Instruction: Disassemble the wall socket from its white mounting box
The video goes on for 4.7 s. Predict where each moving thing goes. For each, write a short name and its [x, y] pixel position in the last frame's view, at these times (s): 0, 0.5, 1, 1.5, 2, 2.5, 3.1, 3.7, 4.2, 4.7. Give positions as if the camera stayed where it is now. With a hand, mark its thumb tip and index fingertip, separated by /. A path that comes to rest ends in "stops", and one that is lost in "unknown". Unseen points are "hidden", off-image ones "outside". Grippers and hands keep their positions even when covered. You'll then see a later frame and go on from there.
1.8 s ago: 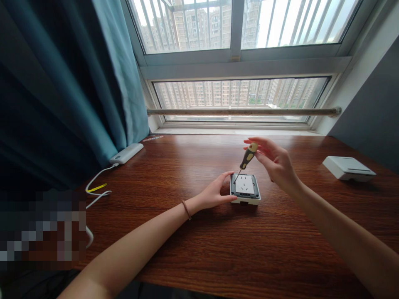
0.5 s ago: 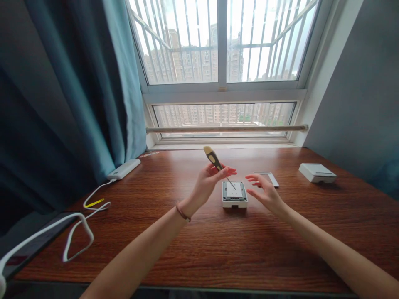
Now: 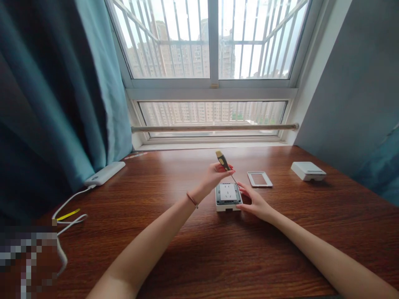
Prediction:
yellow and black screwdriver: [227, 167] [227, 171] [228, 172] [229, 172] [229, 173] [234, 175] [241, 174] [232, 171] [226, 170] [229, 171]
left hand: [236, 173]/[233, 169] [236, 176]/[233, 172] [237, 177]/[233, 174] [237, 178]/[234, 174] [237, 177]/[234, 174] [244, 181]/[236, 178] [245, 180]/[247, 178] [239, 176]/[234, 171] [232, 172]/[233, 163] [237, 176]/[230, 172]

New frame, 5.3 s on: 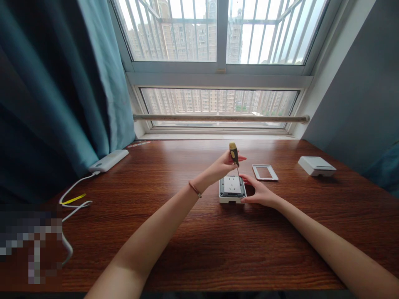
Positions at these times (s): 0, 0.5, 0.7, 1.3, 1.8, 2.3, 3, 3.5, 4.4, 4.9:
left hand: [243, 166]/[242, 155] [250, 169]/[242, 164] [246, 166]/[243, 159] [244, 169]/[238, 162] [246, 166]/[247, 157] [247, 170]/[243, 161] [245, 170]/[242, 161] [244, 167]/[241, 156] [242, 169]/[243, 159] [246, 169]/[238, 166]

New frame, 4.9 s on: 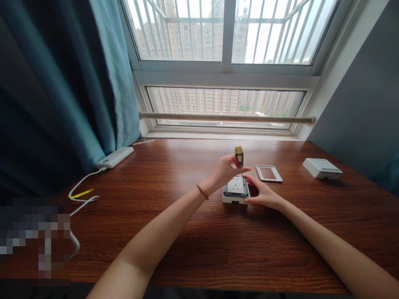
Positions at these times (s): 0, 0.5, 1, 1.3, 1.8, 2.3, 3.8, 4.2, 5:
yellow and black screwdriver: [241, 164] [239, 162] [240, 167] [237, 163] [239, 163] [239, 162] [238, 163] [237, 162] [216, 173]
left hand: [251, 169]/[243, 166] [246, 169]/[245, 158] [252, 172]/[247, 166] [249, 165]/[244, 158] [244, 169]/[243, 156] [247, 166]/[243, 157] [246, 168]/[243, 155] [248, 166]/[242, 159] [230, 179]/[221, 175]
right hand: [245, 202]/[242, 176] [246, 202]/[243, 176] [246, 201]/[242, 176] [246, 202]/[242, 176] [246, 202]/[242, 176] [246, 202]/[243, 176] [246, 202]/[242, 176] [246, 202]/[242, 176] [247, 185]/[244, 186]

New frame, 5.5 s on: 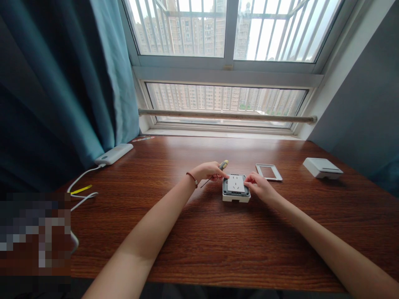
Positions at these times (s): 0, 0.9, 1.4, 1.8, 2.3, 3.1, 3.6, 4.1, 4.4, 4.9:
yellow and black screwdriver: [216, 172] [233, 159] [237, 160] [239, 161] [240, 162] [236, 160] [237, 161] [237, 163] [238, 163] [223, 159]
left hand: [230, 179]/[222, 176] [240, 162]/[235, 155] [247, 165]/[239, 157] [250, 166]/[241, 157] [251, 166]/[246, 157] [245, 164]/[244, 158] [248, 162]/[243, 156] [249, 166]/[243, 162] [245, 171]/[246, 160] [230, 155]/[227, 157]
right hand: [244, 182]/[246, 185] [248, 199]/[244, 173] [248, 198]/[244, 173] [248, 198]/[243, 174] [247, 198]/[242, 174] [247, 198]/[242, 175] [247, 198]/[243, 175] [247, 198]/[243, 175] [247, 198]/[242, 175] [249, 190]/[245, 176]

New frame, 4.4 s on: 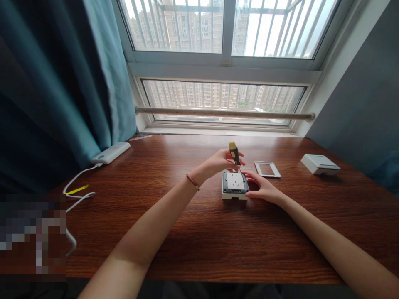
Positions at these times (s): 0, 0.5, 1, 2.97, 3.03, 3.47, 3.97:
yellow and black screwdriver: [237, 160] [222, 157] [221, 167] [164, 158] [162, 159] [157, 160] [173, 160]
left hand: [244, 168]/[245, 158] [228, 153]/[225, 155] [226, 165]/[223, 165] [169, 167]/[166, 167] [167, 168]/[164, 168] [163, 168]/[158, 168] [181, 158]/[179, 161]
right hand: [246, 196]/[241, 173] [248, 187]/[243, 173] [244, 180]/[245, 182] [252, 178]/[249, 177] [253, 177]/[250, 177] [254, 176]/[252, 176] [252, 180]/[252, 178]

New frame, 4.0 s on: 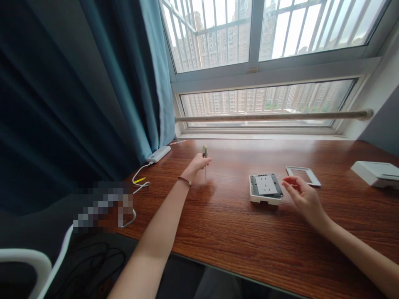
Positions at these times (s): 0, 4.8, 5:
yellow and black screwdriver: [205, 160] [274, 170] [274, 170]
left hand: [212, 159]/[210, 161] [142, 255]/[131, 274] [201, 278]/[198, 279]
right hand: [283, 183]/[283, 182] [275, 197]/[266, 175] [274, 197]/[266, 175]

